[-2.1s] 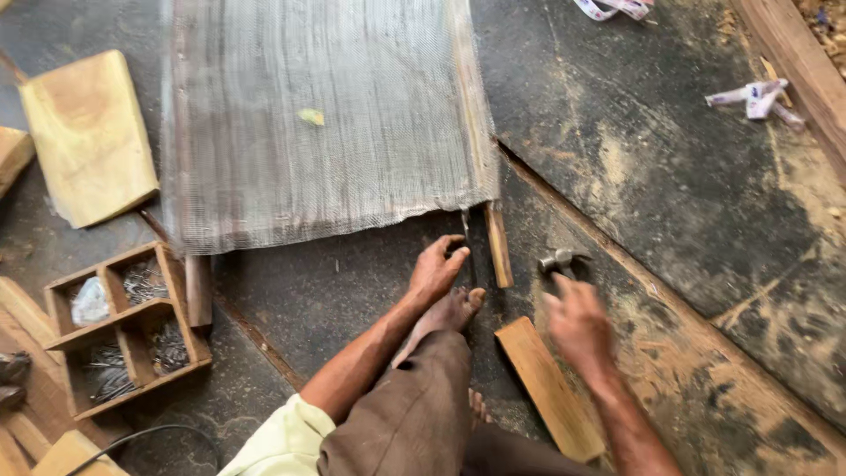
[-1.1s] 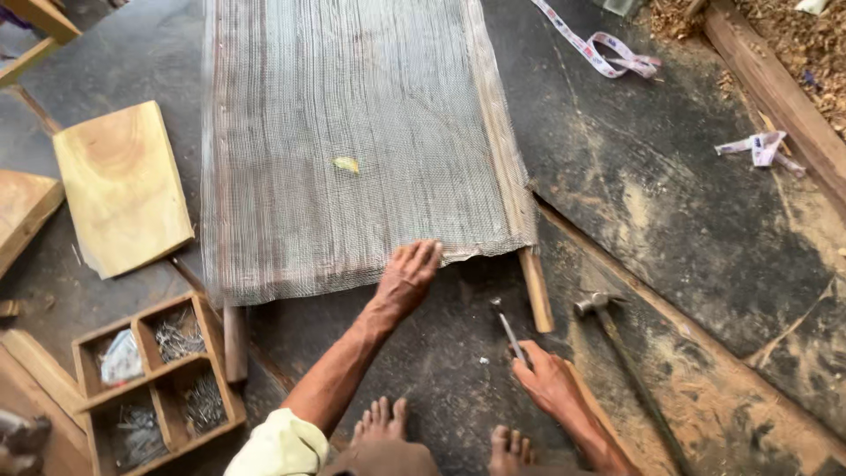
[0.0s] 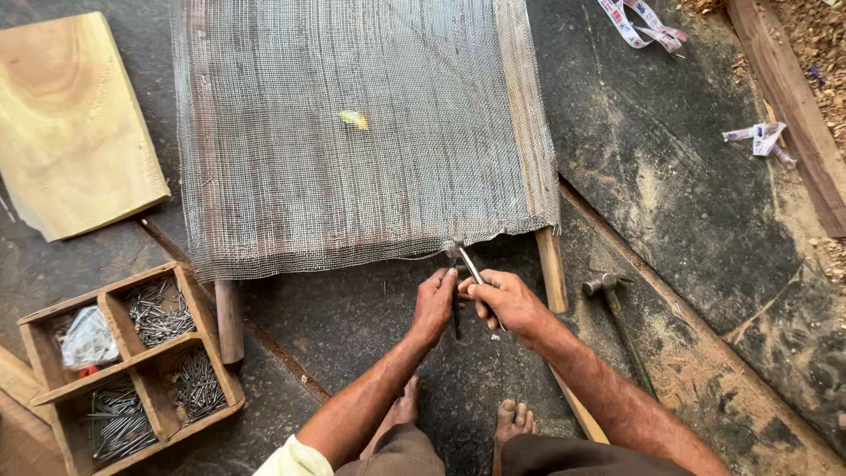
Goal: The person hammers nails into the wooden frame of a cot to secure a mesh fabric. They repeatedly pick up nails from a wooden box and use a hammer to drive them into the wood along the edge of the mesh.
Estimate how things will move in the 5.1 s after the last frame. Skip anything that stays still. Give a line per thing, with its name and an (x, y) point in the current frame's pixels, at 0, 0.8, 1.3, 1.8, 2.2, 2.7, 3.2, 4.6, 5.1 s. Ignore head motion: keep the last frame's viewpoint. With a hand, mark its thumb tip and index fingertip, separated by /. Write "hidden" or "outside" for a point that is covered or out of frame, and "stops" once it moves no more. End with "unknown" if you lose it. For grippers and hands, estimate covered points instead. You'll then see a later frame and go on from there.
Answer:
claw hammer: (621, 324) (621, 324) (621, 324) (621, 324) (621, 324) (591, 328) (563, 280) (538, 259) (527, 251)
black metal pincers: (471, 278) (462, 282) (458, 281) (461, 284) (462, 284) (455, 299) (452, 288) (457, 275) (457, 275)
left hand: (452, 272)/(463, 273) (448, 267)/(467, 272) (469, 253)/(464, 259) (469, 255)/(464, 261) (465, 260)/(467, 271) (449, 264)/(455, 277) (448, 263)/(452, 272) (371, 289)/(356, 289) (400, 251)/(391, 253)
right hand: (473, 289)/(464, 292) (457, 321)/(461, 330) (468, 329)/(468, 309) (482, 320)/(481, 291) (485, 321)/(488, 295) (600, 354)/(623, 327) (605, 321)/(604, 291) (576, 297)/(567, 266) (573, 283)/(557, 250)

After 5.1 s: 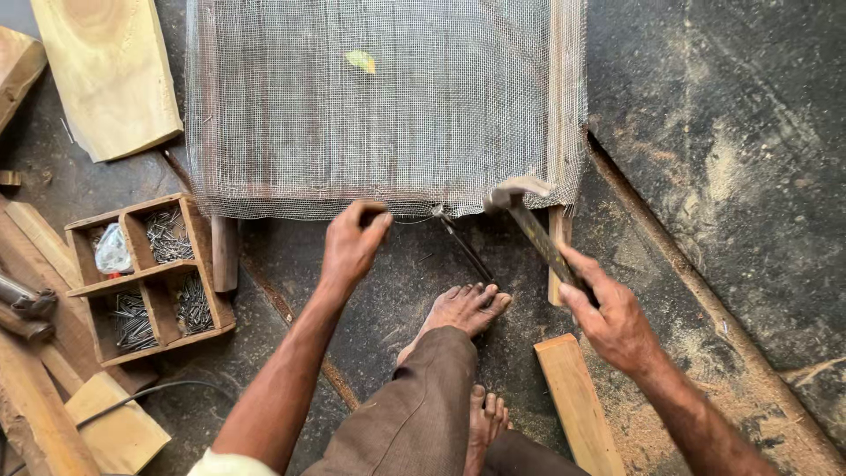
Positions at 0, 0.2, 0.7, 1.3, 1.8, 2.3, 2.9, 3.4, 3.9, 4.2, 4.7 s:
claw hammer: (539, 238) (538, 210) (487, 205) (491, 217) (501, 195) (483, 234) (593, 312) (602, 357) (561, 378) stops
black metal pincers: (464, 246) (464, 246) (464, 246) (464, 246) (464, 246) (464, 246) (464, 246) (464, 246) (461, 243) (418, 243) (430, 247)
small steel nail: (387, 212) (429, 165) (444, 180) hidden hidden hidden hidden hidden hidden hidden hidden
left hand: (388, 216)/(382, 215) (427, 176)/(426, 171) (442, 183)/(443, 174) (425, 223)/(412, 178) (425, 245)/(414, 190) (427, 249)/(413, 189) (426, 266)/(413, 202) (400, 282)/(400, 240) (360, 262)/(370, 244) (373, 240)/(368, 244) (401, 241)/(410, 250)
right hand: (569, 288)/(564, 245) (563, 267)/(561, 215) (512, 253)/(507, 209) (513, 261)/(516, 216) (519, 258)/(516, 212) (514, 271)/(497, 232) (594, 339)/(596, 321) (581, 359)/(595, 336) (442, 269)/(448, 266) (389, 261)/(400, 270) (383, 251)/(385, 264)

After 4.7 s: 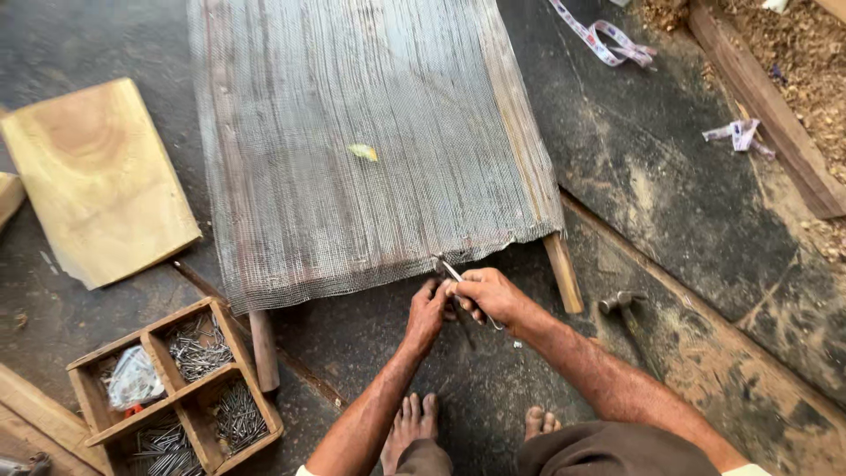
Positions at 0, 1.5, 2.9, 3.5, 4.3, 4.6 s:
claw hammer: (634, 333) (634, 333) (509, 256) (487, 255) (542, 283) (546, 288)
black metal pincers: (460, 286) (479, 317) (450, 292) (445, 294) (454, 292) (454, 292)
left hand: (445, 283)/(450, 290) (497, 292)/(475, 296) (457, 278)/(454, 290) (455, 283)/(451, 294) (435, 292)/(423, 297) (435, 308)/(421, 313)
right hand: (452, 287)/(455, 299) (479, 344)/(483, 360) (543, 282)/(531, 247) (513, 286)/(499, 254) (561, 305)/(553, 273) (557, 312)/(552, 281)

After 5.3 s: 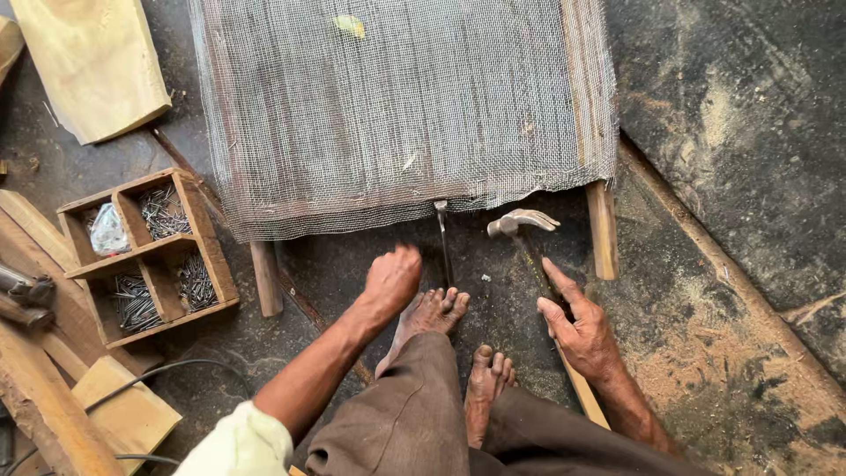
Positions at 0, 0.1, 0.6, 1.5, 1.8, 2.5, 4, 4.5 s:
claw hammer: (538, 264) (538, 266) (526, 256) (461, 190) (452, 182) (461, 206) (489, 210) (548, 289)
left hand: (410, 269)/(407, 259) (412, 268)/(409, 259) (410, 190)/(406, 183) (424, 187)/(422, 181) (397, 174)/(403, 155) (406, 193)/(411, 172) (415, 182)/(421, 164) (431, 204)/(430, 186)
right hand: (542, 305)/(548, 263) (544, 306)/(550, 264) (531, 292)/(539, 248) (494, 239)/(477, 195) (493, 237)/(472, 192) (509, 248)/(483, 205) (511, 266)/(513, 235) (548, 329)/(558, 301)

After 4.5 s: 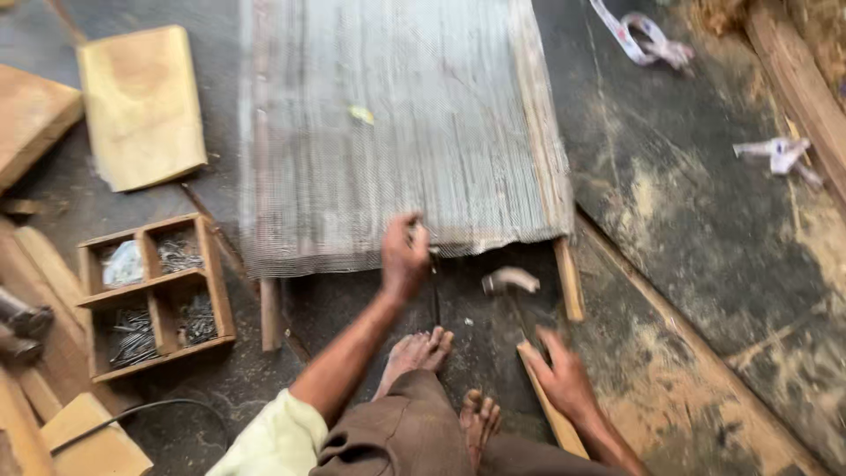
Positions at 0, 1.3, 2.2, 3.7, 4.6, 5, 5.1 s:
claw hammer: (524, 317) (529, 363) (529, 363) (516, 383) (517, 363) (530, 365) (535, 366)
black metal pincers: (435, 288) (446, 317) (456, 327) stops
wooden frame covered with wire mesh: (399, 119) (399, 119) (416, 123) (456, 108) stops
left hand: (423, 230)/(422, 217) (361, 270)/(364, 236) (354, 326)/(305, 301) (195, 253)/(190, 249) (338, 284)/(332, 282) (349, 255)/(349, 253) (360, 239)/(361, 234)
right hand: (524, 346)/(532, 323) (460, 326)/(455, 311) (506, 273)/(510, 237) (508, 403)/(531, 382) (518, 406)/(532, 386) (538, 405)/(546, 372) (546, 405)/(553, 372)

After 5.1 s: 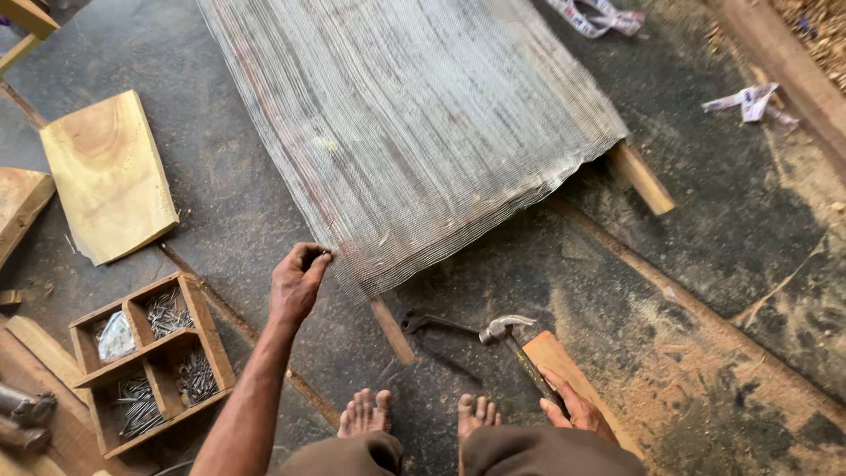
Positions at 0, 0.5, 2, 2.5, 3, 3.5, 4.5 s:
claw hammer: (529, 364) (511, 292) (360, 223) (363, 263) (457, 273) (552, 336) (575, 339)
wooden frame covered with wire mesh: (403, 116) (403, 116) (403, 116) (403, 116) (403, 116) (426, 132) (371, 132)
small steel nail: (329, 253) (351, 239) hidden hidden hidden hidden hidden
left hand: (328, 259)/(328, 254) (351, 247)/(351, 240) (346, 267)/(350, 278) (350, 269)/(355, 279) (347, 268)/(352, 274) (401, 300)/(385, 249) (491, 305)/(508, 263)
right hand: (543, 402)/(545, 366) (529, 325)/(523, 286) (396, 265)/(370, 233) (409, 285)/(376, 263) (475, 304)/(470, 270) (577, 361)/(585, 353) (575, 287)/(596, 260)

